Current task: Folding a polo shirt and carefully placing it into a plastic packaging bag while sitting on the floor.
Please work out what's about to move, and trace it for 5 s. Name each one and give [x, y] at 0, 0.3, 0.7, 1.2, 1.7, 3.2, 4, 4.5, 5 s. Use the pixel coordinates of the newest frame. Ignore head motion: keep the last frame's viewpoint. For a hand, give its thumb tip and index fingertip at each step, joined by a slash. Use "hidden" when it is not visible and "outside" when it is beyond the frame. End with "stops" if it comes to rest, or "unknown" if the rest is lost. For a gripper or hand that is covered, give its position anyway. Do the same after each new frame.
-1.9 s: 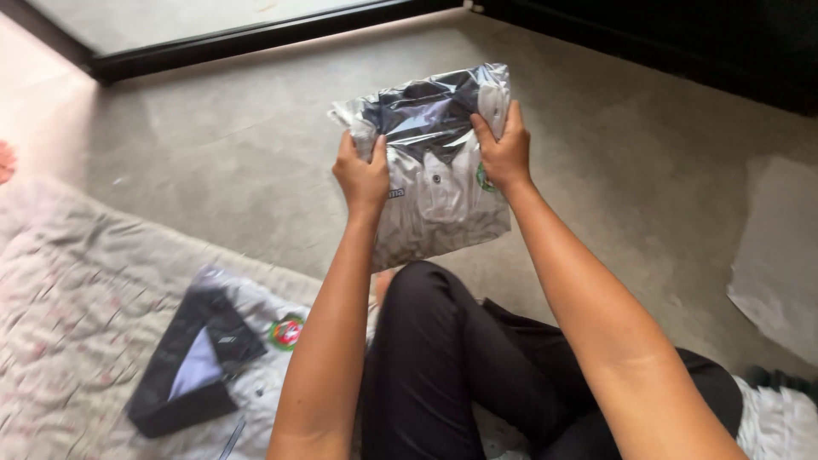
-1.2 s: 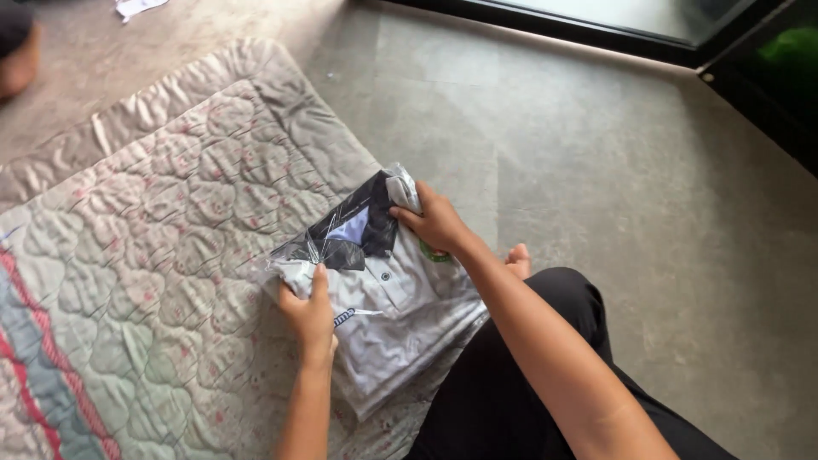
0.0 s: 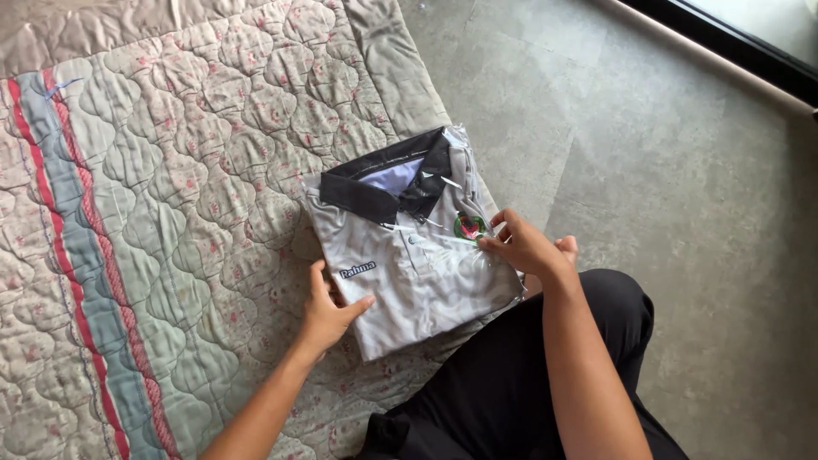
left hand: [374, 303]/[328, 266] [369, 286]/[309, 247] [420, 230]/[372, 189] [419, 208]/[381, 173] [416, 208]/[380, 173] [415, 210]/[380, 174] [472, 321]/[474, 280] [357, 260]/[335, 264] [369, 251]/[352, 260]
right hand: [487, 245]/[497, 229] [485, 245]/[497, 219] [422, 225]/[437, 176] [419, 229]/[426, 181] [417, 225]/[424, 180] [418, 228]/[426, 182] [468, 192]/[484, 186] [472, 190]/[471, 206] [463, 194]/[465, 211]

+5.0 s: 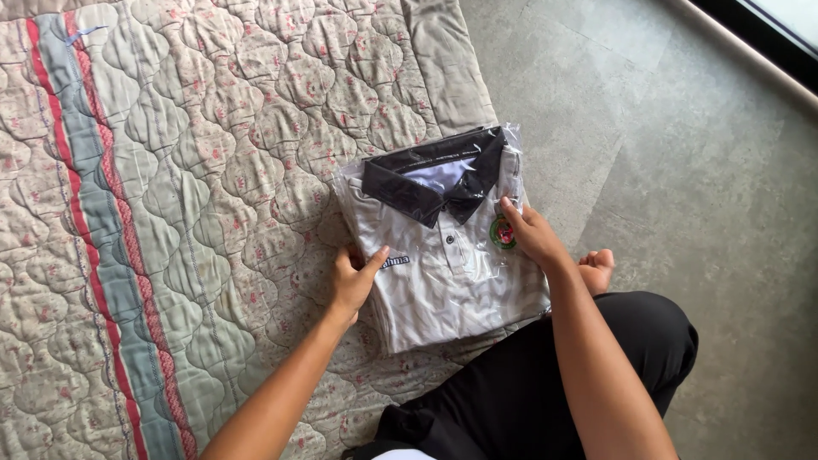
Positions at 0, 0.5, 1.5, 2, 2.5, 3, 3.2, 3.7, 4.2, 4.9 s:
grey polo shirt in clear plastic bag: [442, 240] [416, 250] [403, 251] [407, 254] [405, 252] [395, 251] [404, 256] [413, 258] [409, 251] [408, 240]
stack of bagged polo shirts: [438, 253] [413, 263] [401, 265] [405, 266] [403, 265] [392, 263] [401, 268] [408, 270] hidden hidden
left hand: [391, 251]/[371, 256] [359, 259]/[338, 263] [322, 265]/[317, 267] [327, 267]/[317, 270] [326, 262]/[318, 265] [321, 257]/[313, 261] [328, 262]/[321, 264] [330, 257]/[298, 246] [418, 243]/[380, 198] [417, 230]/[386, 188]
right hand: [497, 204]/[494, 221] [476, 213]/[468, 227] [464, 226]/[455, 235] [444, 222]/[454, 229] [464, 225]/[459, 225] [495, 240]/[500, 248] [492, 239]/[496, 239] [479, 238]/[501, 190] [430, 253]/[442, 200] [424, 240]/[435, 188]

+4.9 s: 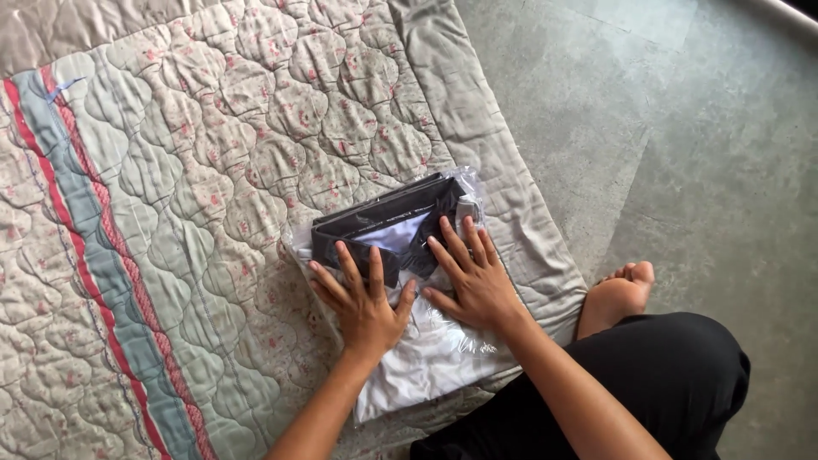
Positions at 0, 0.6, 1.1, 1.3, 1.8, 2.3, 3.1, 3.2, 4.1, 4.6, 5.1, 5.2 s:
grey polo shirt in clear plastic bag: [406, 294] [416, 300] [409, 304] [407, 309] [403, 310] [422, 322] hidden hidden hidden hidden hidden hidden
left hand: [416, 281]/[376, 245] [414, 284]/[378, 243] [409, 285]/[374, 250] [410, 290]/[374, 255] [407, 285]/[370, 249] [411, 294]/[377, 251] outside outside outside outside outside outside
right hand: [423, 292]/[429, 238] [441, 298]/[444, 245] [431, 299]/[446, 238] [428, 289]/[449, 230] [416, 318]/[419, 261] [431, 321]/[438, 258] outside outside outside outside outside outside

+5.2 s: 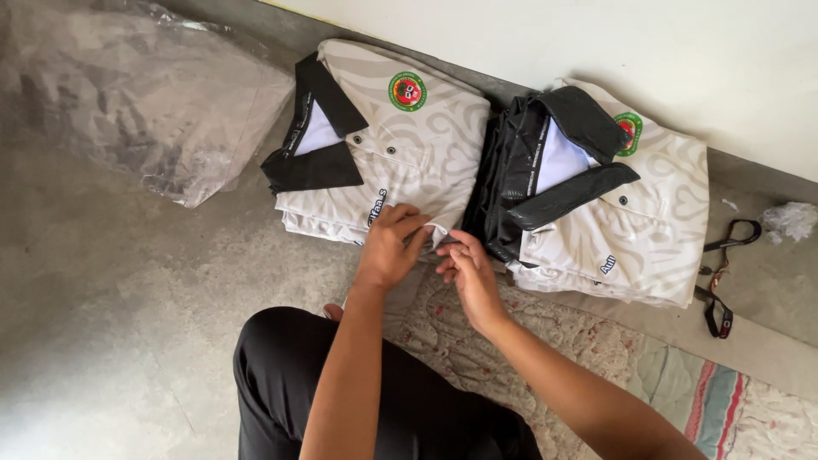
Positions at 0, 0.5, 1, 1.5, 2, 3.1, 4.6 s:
folded grey polo shirt with black collar: [389, 141] [376, 140] [371, 136] [380, 137] [381, 152] [398, 130] [376, 164]
left hand: [431, 229]/[432, 221] [421, 221]/[426, 215] [430, 251]/[406, 262] [301, 194]/[356, 185] [264, 203]/[321, 183] [279, 184]/[308, 159] [287, 186]/[280, 172]
right hand: [455, 250]/[452, 231] [460, 233]/[443, 226] [451, 182]/[446, 197] [468, 185]/[458, 194] [443, 249]/[457, 231] [356, 158]/[335, 127] [335, 101]/[368, 25]

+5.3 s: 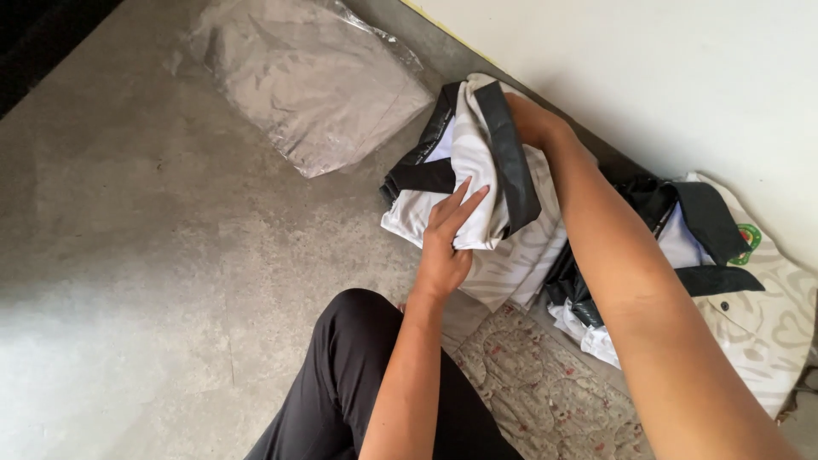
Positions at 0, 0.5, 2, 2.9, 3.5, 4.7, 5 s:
folded grey polo shirt with black collar: [498, 179] [488, 209] [326, 271] [291, 279] [285, 269] [293, 259] [292, 256]
left hand: [462, 233]/[488, 187] [429, 206]/[410, 198] [247, 269]/[237, 268] [189, 280]/[151, 280] [252, 252]/[205, 241] [363, 309]/[306, 263] [361, 307]/[302, 262]
right hand: [480, 128]/[473, 101] [465, 138]/[472, 114] [299, 218]/[296, 177] [289, 187]/[283, 155] [261, 233]/[256, 190] [267, 226]/[264, 183] [278, 242]/[268, 180]

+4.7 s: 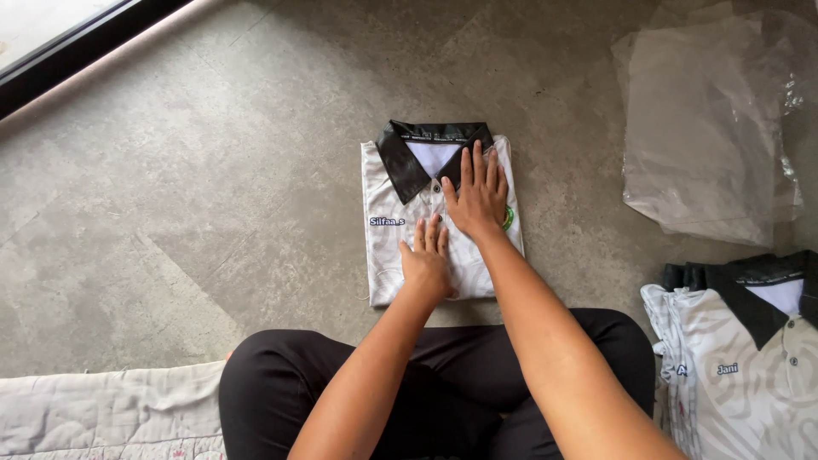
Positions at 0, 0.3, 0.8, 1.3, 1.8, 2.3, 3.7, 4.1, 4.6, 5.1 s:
folded grey polo shirt with black collar: [440, 217] [436, 215] [440, 215] [438, 212] [438, 208] [439, 207] [420, 201] [421, 200] [423, 200] [420, 210]
left hand: [457, 295]/[443, 228] [454, 292]/[439, 225] [456, 268]/[439, 226] [457, 283]/[444, 241] [446, 279]/[445, 238] [452, 280]/[446, 238] [362, 261]/[355, 256] [365, 263]/[358, 254] [432, 257]/[421, 220] [434, 267]/[421, 224]
right hand: [444, 181]/[466, 150] [435, 197]/[464, 150] [434, 199]/[466, 148] [432, 194]/[464, 143] [432, 191]/[464, 140] [433, 192]/[462, 139] [491, 244]/[500, 250] [494, 248]/[503, 253] [475, 219]/[486, 204] [459, 257]/[457, 209]

